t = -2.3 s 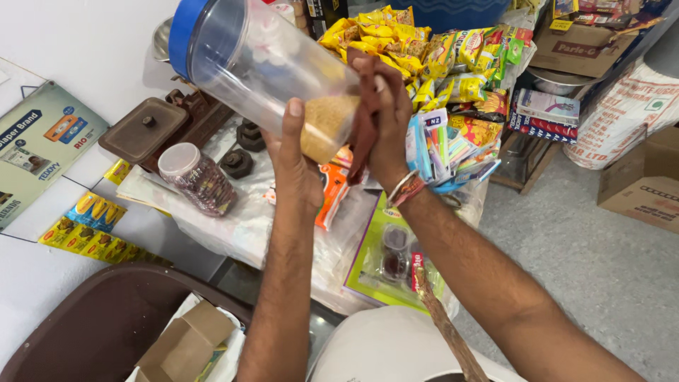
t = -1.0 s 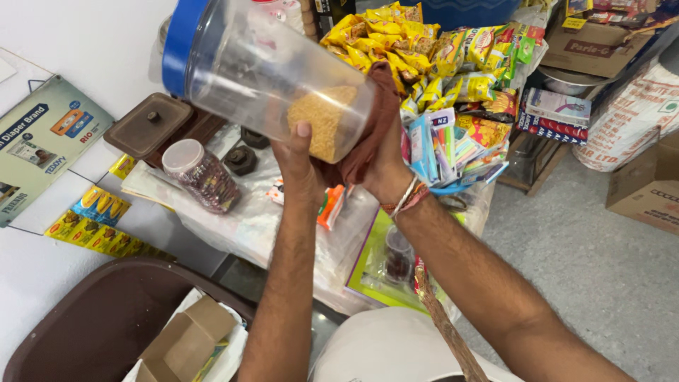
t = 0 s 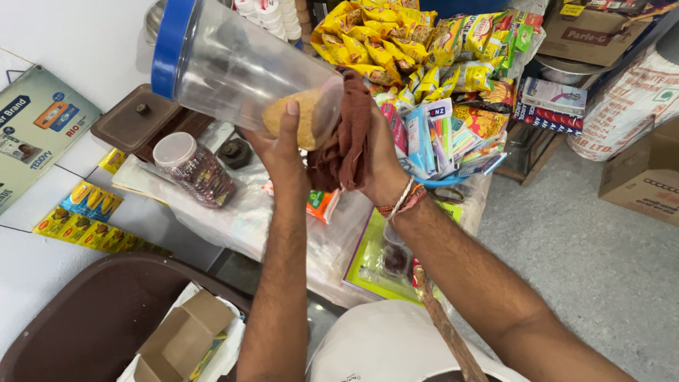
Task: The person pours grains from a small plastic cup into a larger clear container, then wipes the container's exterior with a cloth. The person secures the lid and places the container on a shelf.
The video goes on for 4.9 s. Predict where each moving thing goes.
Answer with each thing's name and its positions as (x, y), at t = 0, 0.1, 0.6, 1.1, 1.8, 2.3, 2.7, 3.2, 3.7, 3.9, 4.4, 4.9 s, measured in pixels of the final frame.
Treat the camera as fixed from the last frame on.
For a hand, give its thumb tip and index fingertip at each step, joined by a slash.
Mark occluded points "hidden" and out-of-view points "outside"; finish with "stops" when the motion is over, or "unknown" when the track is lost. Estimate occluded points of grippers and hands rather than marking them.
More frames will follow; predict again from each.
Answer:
clear plastic jar with blue lid: (246, 72) (253, 74) (243, 88) (256, 94) (253, 91) (245, 88) (247, 92) (248, 93) (247, 97) (257, 100) (263, 110) (254, 108)
reddish-brown cloth: (348, 138) (351, 132) (339, 146) (349, 148) (342, 153) (336, 170) (346, 151) (349, 148) (345, 167) (359, 145) (354, 160) (346, 172)
left hand: (295, 105)/(248, 89) (298, 108)/(253, 90) (285, 115)/(246, 107) (298, 123)/(258, 109) (300, 114)/(254, 107) (295, 112)/(248, 99) (288, 114)/(249, 96) (288, 114)/(250, 99) (292, 114)/(253, 104) (299, 118)/(263, 103) (301, 118)/(261, 105) (296, 116)/(253, 104)
right hand: (363, 92)/(350, 110) (371, 83)/(344, 97) (356, 96)/(316, 113) (363, 114)/(322, 117) (363, 108)/(335, 125) (344, 127)/(322, 121) (353, 114)/(343, 99) (356, 116)/(346, 99) (357, 136)/(336, 128) (364, 107)/(353, 97) (372, 124)/(349, 124) (367, 140)/(338, 135)

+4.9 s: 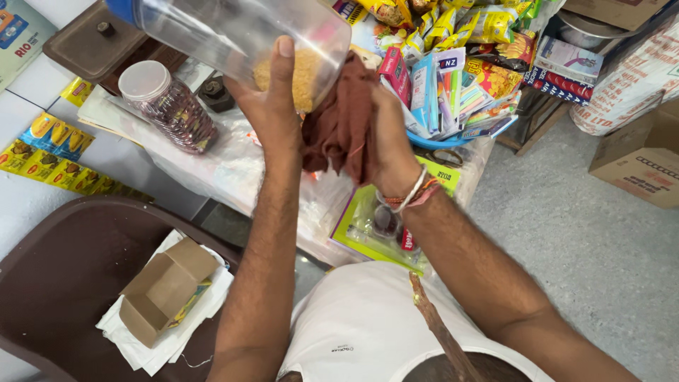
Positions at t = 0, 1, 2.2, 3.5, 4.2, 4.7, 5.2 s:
clear plastic jar with blue lid: (236, 32) (237, 21) (270, 22) (273, 31) (269, 33) (253, 50) (263, 60)
reddish-brown cloth: (342, 122) (334, 133) (353, 116) (388, 81) (349, 150) (366, 91) (358, 76)
left hand: (287, 46)/(235, 27) (282, 46)/(252, 27) (296, 53)/(257, 20) (287, 99)/(271, 46) (239, 67)/(276, 27) (276, 93)/(231, 50) (294, 94)/(240, 65)
right hand: (369, 85)/(336, 77) (347, 87)/(332, 76) (380, 66)/(332, 54) (413, 41)/(357, 41) (379, 79)/(337, 79) (378, 46)/(362, 50) (360, 33)/(359, 29)

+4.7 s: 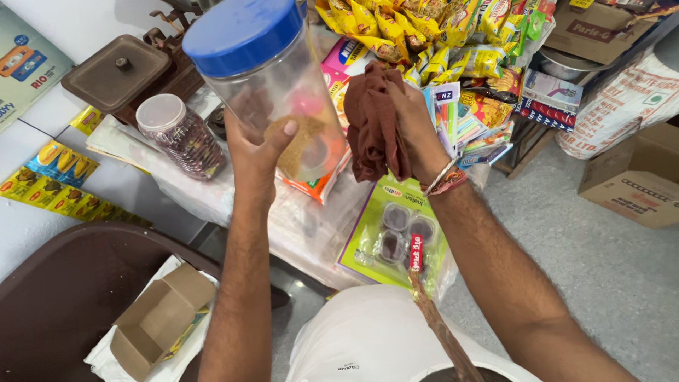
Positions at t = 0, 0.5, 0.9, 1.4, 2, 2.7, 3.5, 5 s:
clear plastic jar with blue lid: (271, 87) (276, 94) (288, 105) (291, 104) (297, 109) (299, 119) (298, 107) (301, 115)
reddish-brown cloth: (373, 122) (366, 109) (352, 92) (319, 70) (314, 34) (323, 49) (310, 67) (346, 112)
left hand: (292, 126)/(249, 86) (305, 124)/(254, 98) (317, 134)/(262, 106) (316, 113)/(255, 68) (319, 116)/(251, 76) (305, 121)/(266, 87) (322, 117)/(259, 76) (327, 118)/(265, 94)
right hand: (385, 83)/(369, 85) (368, 72)/(366, 68) (349, 63)/(351, 49) (311, 65)/(321, 29) (254, 69)/(254, 59) (254, 107)/(247, 70) (284, 30)/(291, 24) (340, 110)/(357, 64)

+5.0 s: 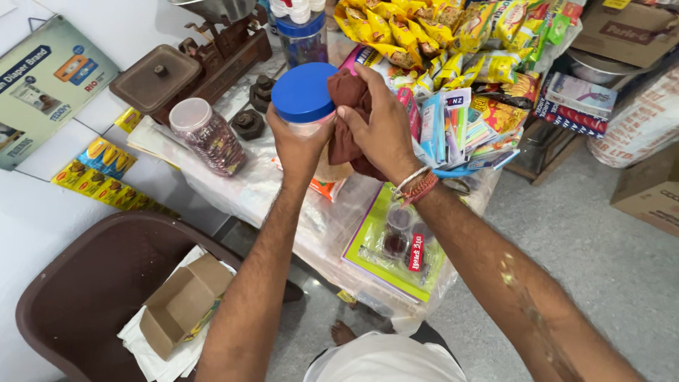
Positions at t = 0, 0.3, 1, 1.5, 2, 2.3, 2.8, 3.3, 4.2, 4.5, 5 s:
clear plastic jar with blue lid: (312, 117) (325, 128) (315, 99) (310, 117) (309, 118) (305, 120) (311, 112) (312, 111) (310, 106) (310, 114) (311, 109)
reddish-brown cloth: (350, 115) (360, 107) (381, 81) (328, 59) (309, 88) (339, 78) (324, 82) (342, 81) (358, 76) (344, 61) (348, 84)
left hand: (335, 120)/(280, 96) (348, 140)/(288, 106) (324, 106)/(285, 77) (333, 131)/(318, 106) (332, 128)/(282, 76) (330, 128)/(306, 88) (331, 125)/(288, 79) (321, 121)/(299, 92) (320, 108)/(286, 78) (329, 120)/(283, 74) (332, 123)/(289, 80)
right hand: (344, 113)/(361, 71) (356, 70)/(359, 58) (317, 108)/(301, 77) (260, 87)/(258, 79) (292, 60)/(291, 44) (270, 109)/(263, 74) (291, 63)/(295, 43) (266, 108)/(263, 85) (285, 96)/(286, 74) (267, 81)/(272, 65) (305, 86)/(309, 64)

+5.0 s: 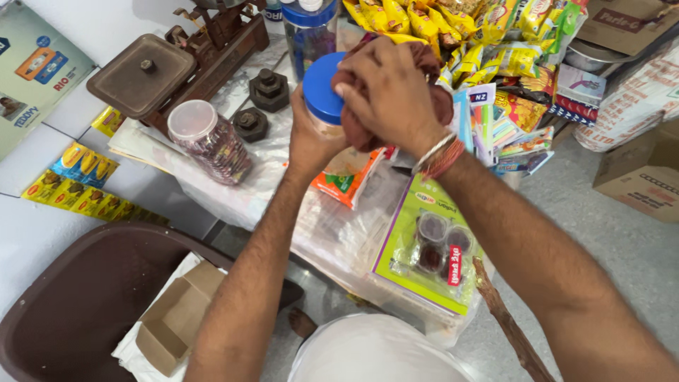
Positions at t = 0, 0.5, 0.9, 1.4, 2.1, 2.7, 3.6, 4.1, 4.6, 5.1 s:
reddish-brown cloth: (393, 90) (382, 64) (374, 102) (370, 56) (416, 97) (365, 87) (350, 85) (413, 106) (385, 60) (375, 104)
left hand: (362, 130)/(311, 81) (356, 133)/(322, 86) (359, 132)/(311, 80) (352, 132)/(325, 92) (347, 118)/(307, 82) (361, 133)/(311, 78) (361, 134)/(311, 81) (347, 114)/(309, 81) (356, 128)/(326, 85) (359, 129)/(310, 82)
right hand: (341, 92)/(346, 67) (287, 94)/(295, 76) (337, 79)/(349, 50) (282, 95)/(289, 80) (319, 120)/(335, 81) (326, 59)/(336, 33) (311, 55)/(326, 47) (325, 99)/(355, 64) (294, 80)/(304, 56) (363, 57)/(373, 45)

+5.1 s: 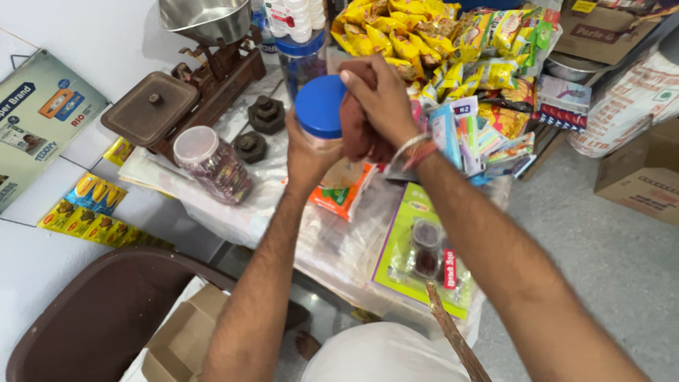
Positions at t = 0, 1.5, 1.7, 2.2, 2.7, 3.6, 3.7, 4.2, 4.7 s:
clear plastic jar with blue lid: (331, 129) (349, 158) (345, 145) (352, 156) (344, 144) (319, 106) (322, 105) (313, 102) (326, 116)
reddish-brown cloth: (361, 119) (398, 116) (391, 106) (411, 106) (394, 98) (382, 184) (382, 185) (386, 174) (376, 134)
left hand: (348, 142)/(301, 103) (306, 114)/(317, 98) (317, 115)/(303, 102) (301, 122)/(334, 95) (338, 132)/(317, 92) (256, 102)/(282, 72) (258, 102)/(281, 73) (289, 101)/(257, 85) (339, 122)/(281, 94)
right hand: (346, 78)/(355, 67) (406, 78)/(383, 71) (393, 84)/(395, 65) (418, 59)/(375, 49) (390, 80)/(391, 48) (408, 123)/(373, 125) (400, 123)/(371, 124) (399, 123)/(369, 130) (382, 114)/(387, 90)

